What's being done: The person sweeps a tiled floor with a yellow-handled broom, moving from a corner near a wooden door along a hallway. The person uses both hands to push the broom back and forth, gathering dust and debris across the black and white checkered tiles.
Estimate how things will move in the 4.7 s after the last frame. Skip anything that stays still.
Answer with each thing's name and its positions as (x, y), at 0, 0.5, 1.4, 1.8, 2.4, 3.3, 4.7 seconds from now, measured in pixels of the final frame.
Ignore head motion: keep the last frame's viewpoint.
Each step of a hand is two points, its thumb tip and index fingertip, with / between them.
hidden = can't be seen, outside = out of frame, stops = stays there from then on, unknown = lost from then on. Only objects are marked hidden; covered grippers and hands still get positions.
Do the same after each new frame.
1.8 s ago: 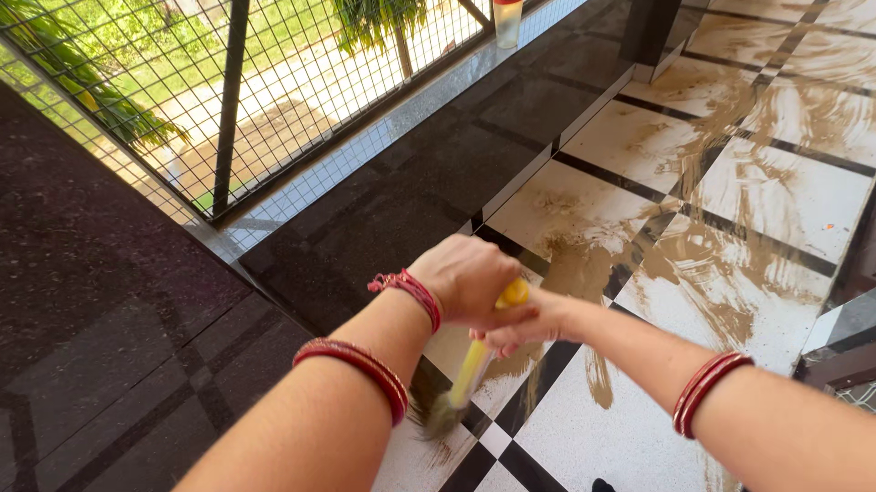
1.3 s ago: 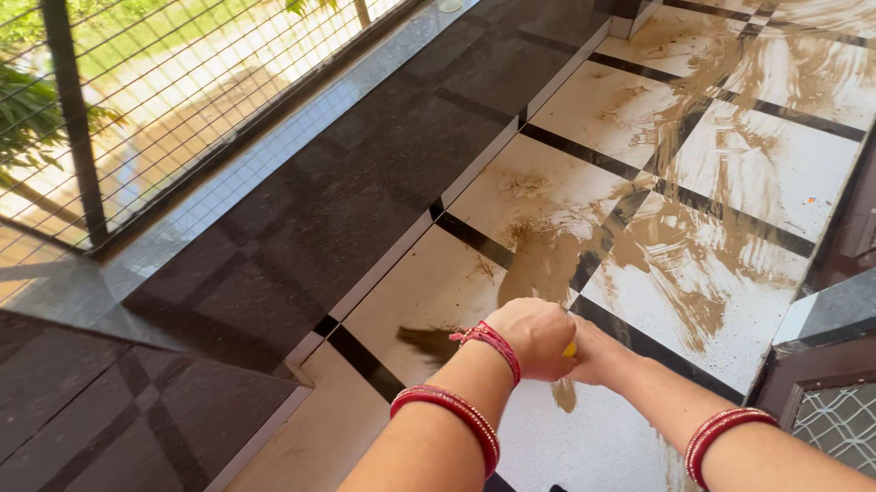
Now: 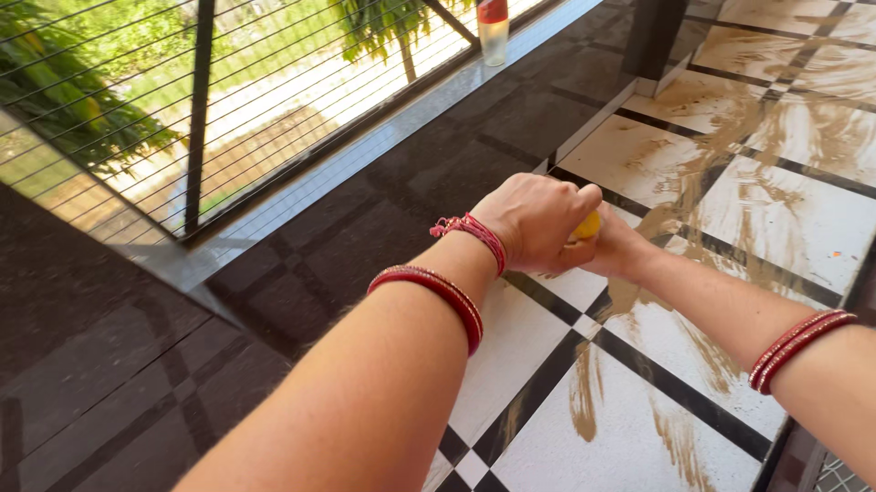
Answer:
yellow-handled grass broom: (587, 225) (407, 318) (598, 313) (585, 238) (411, 250) (559, 238) (522, 138)
left hand: (586, 250)/(572, 214) (470, 261)/(448, 233) (621, 276)/(620, 268) (584, 244)/(578, 226) (458, 216)/(450, 198) (540, 242)/(554, 222) (478, 155)/(496, 144)
right hand: (551, 253)/(550, 227) (425, 280)/(420, 258) (605, 292)/(617, 272) (570, 254)/(575, 237) (423, 230)/(425, 212) (543, 248)/(553, 246) (491, 173)/(504, 165)

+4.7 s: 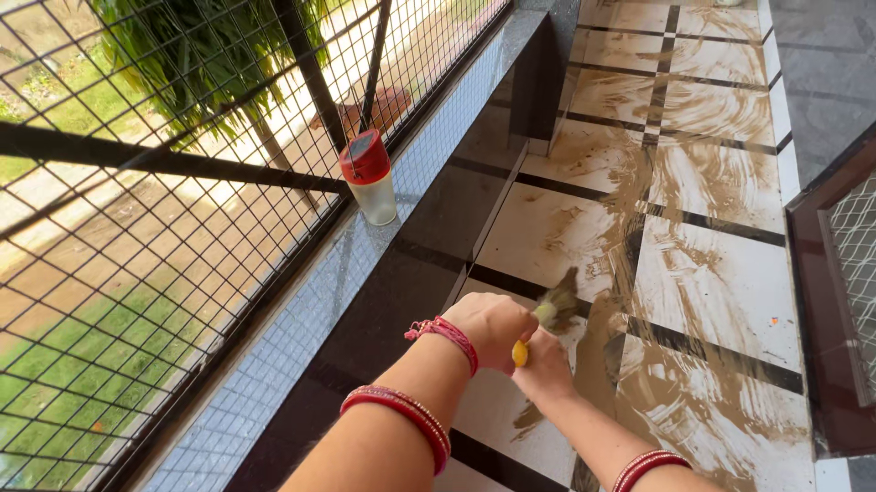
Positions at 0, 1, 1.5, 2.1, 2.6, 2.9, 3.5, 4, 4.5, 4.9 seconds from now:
yellow-handled grass broom: (543, 313) (553, 292) (501, 251) (535, 224) (653, 257) (715, 251) (816, 206) outside outside outside
left hand: (506, 372)/(522, 342) (495, 336)/(518, 315) (486, 261)/(502, 235) (531, 277)/(552, 263) (630, 263)/(666, 247) (797, 162)/(836, 124) outside outside outside outside
right hand: (501, 355)/(513, 337) (498, 326)/(513, 318) (475, 255)/(485, 249) (515, 275)/(528, 274) (622, 250)/(640, 260) (737, 188)/(745, 193) (871, 109)/outside outside outside outside

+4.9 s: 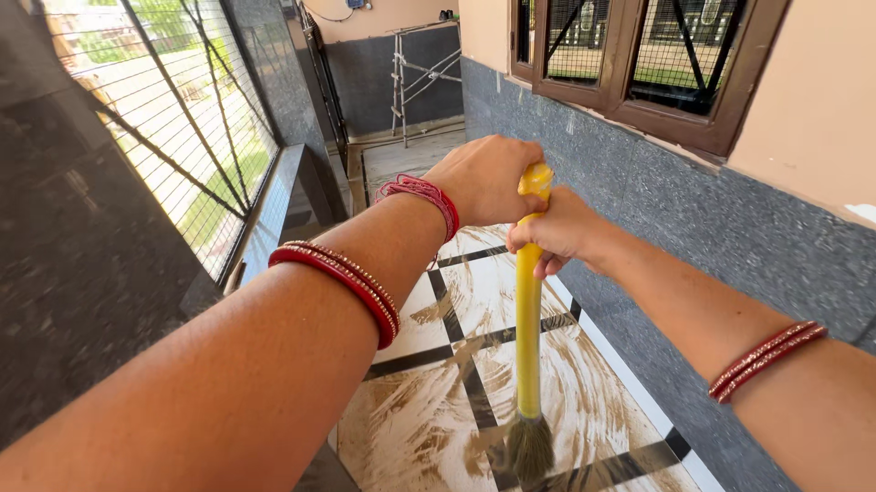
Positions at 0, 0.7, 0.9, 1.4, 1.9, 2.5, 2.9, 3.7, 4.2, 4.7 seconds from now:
yellow-handled grass broom: (528, 331) (470, 214) (458, 180) (474, 117) (490, 97) (462, 87) (435, 84) (412, 125) (404, 145) (396, 115)
left hand: (539, 209)/(531, 178) (466, 113)/(457, 106) (450, 84)/(446, 74) (482, 46)/(481, 37) (498, 48)/(497, 39) (461, 42)/(456, 40) (443, 53)/(439, 50) (416, 102)/(414, 102) (411, 125)/(408, 126) (413, 96)/(404, 95)
right hand: (511, 244)/(514, 243) (452, 158)/(455, 161) (440, 128)/(443, 133) (468, 82)/(472, 85) (487, 74)/(489, 77) (454, 67)/(454, 71) (431, 69)/(434, 77) (413, 126)/(414, 129) (406, 145)/(405, 149) (402, 116)/(403, 119)

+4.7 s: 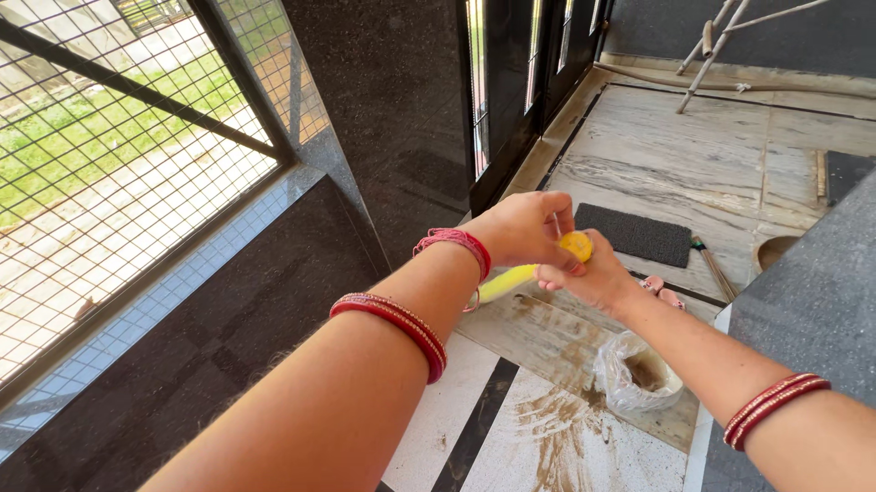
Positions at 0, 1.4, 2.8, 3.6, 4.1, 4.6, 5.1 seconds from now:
yellow-handled grass broom: (504, 282) (445, 341) (388, 310) (311, 374) (427, 325) (354, 422) (282, 421)
left hand: (577, 276)/(562, 237) (530, 323)/(512, 298) (415, 290)/(411, 267) (375, 317)/(366, 282) (438, 315)/(439, 289) (348, 430)/(333, 424) (338, 350)/(324, 328)
right hand: (540, 271)/(544, 269) (494, 336)/(476, 319) (402, 302)/(402, 291) (350, 339)/(335, 327) (442, 315)/(440, 301) (358, 442)/(343, 432) (321, 379)/(302, 369)

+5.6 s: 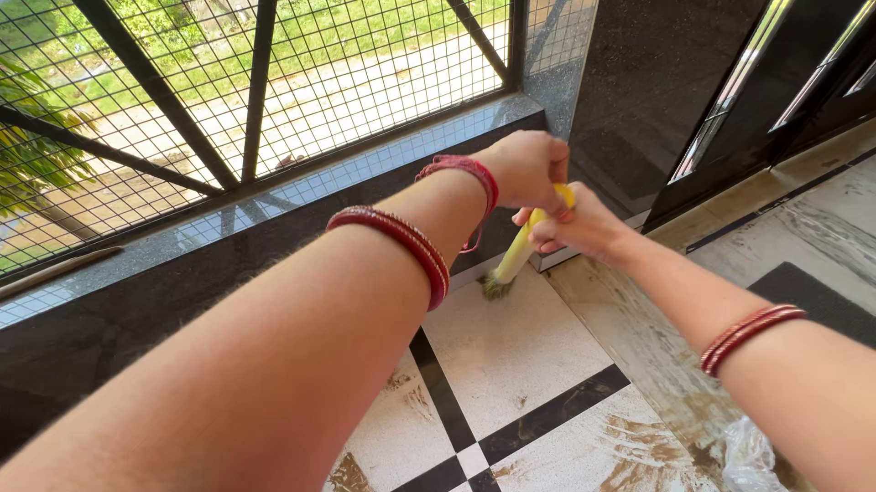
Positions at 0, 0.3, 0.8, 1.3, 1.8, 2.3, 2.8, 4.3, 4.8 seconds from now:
yellow-handled grass broom: (520, 247) (457, 299) (420, 303) (576, 264) (511, 354) (437, 310) (513, 204) (176, 276) (76, 312)
left hand: (562, 222)/(550, 189) (487, 285)/(481, 255) (493, 250)/(479, 226) (624, 220)/(605, 190) (523, 359)/(523, 326) (498, 281)/(490, 257) (535, 155)/(528, 129) (127, 104)/(132, 112) outside
right hand: (533, 235)/(522, 223) (464, 292)/(460, 281) (457, 273)/(441, 257) (567, 231)/(580, 230) (499, 369)/(508, 364) (460, 291)/(453, 277) (513, 181)/(508, 173) (118, 169)/(110, 177) outside

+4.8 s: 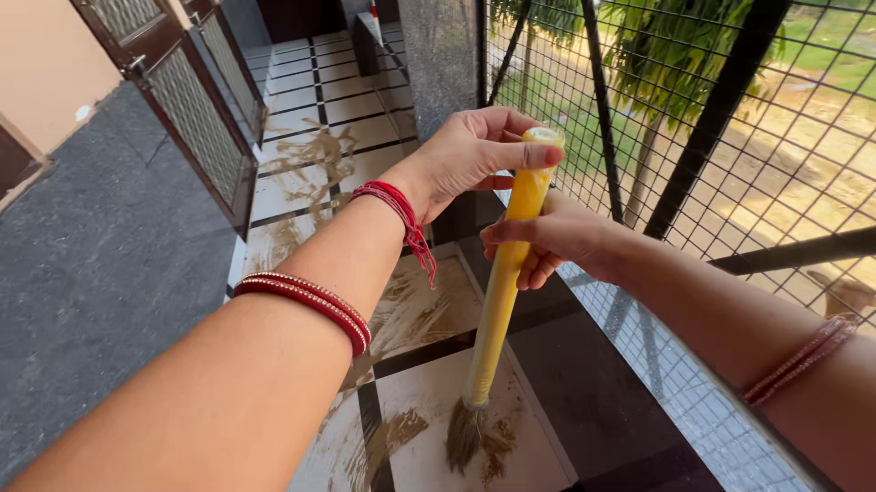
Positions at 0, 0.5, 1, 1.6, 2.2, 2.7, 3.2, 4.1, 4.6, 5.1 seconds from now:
yellow-handled grass broom: (498, 303) (381, 305) (408, 439) (416, 456) (360, 338) (308, 452) (288, 474) (146, 275) (138, 411) (180, 476)
left hand: (557, 152)/(550, 139) (427, 65)/(431, 96) (410, 277)/(412, 276) (447, 379)/(436, 355) (421, 265)/(410, 236) (313, 299)/(306, 296) (298, 397)/(290, 384) (159, 165)/(140, 156) (112, 246)/(80, 269) (185, 387)/(164, 382)
right hand: (492, 236)/(496, 246) (369, 201)/(369, 224) (394, 372)/(385, 389) (424, 407)/(415, 397) (373, 310)/(359, 301) (296, 384)/(284, 396) (288, 440)/(279, 433) (138, 222)/(135, 227) (96, 339)/(96, 362) (178, 443)/(167, 442)

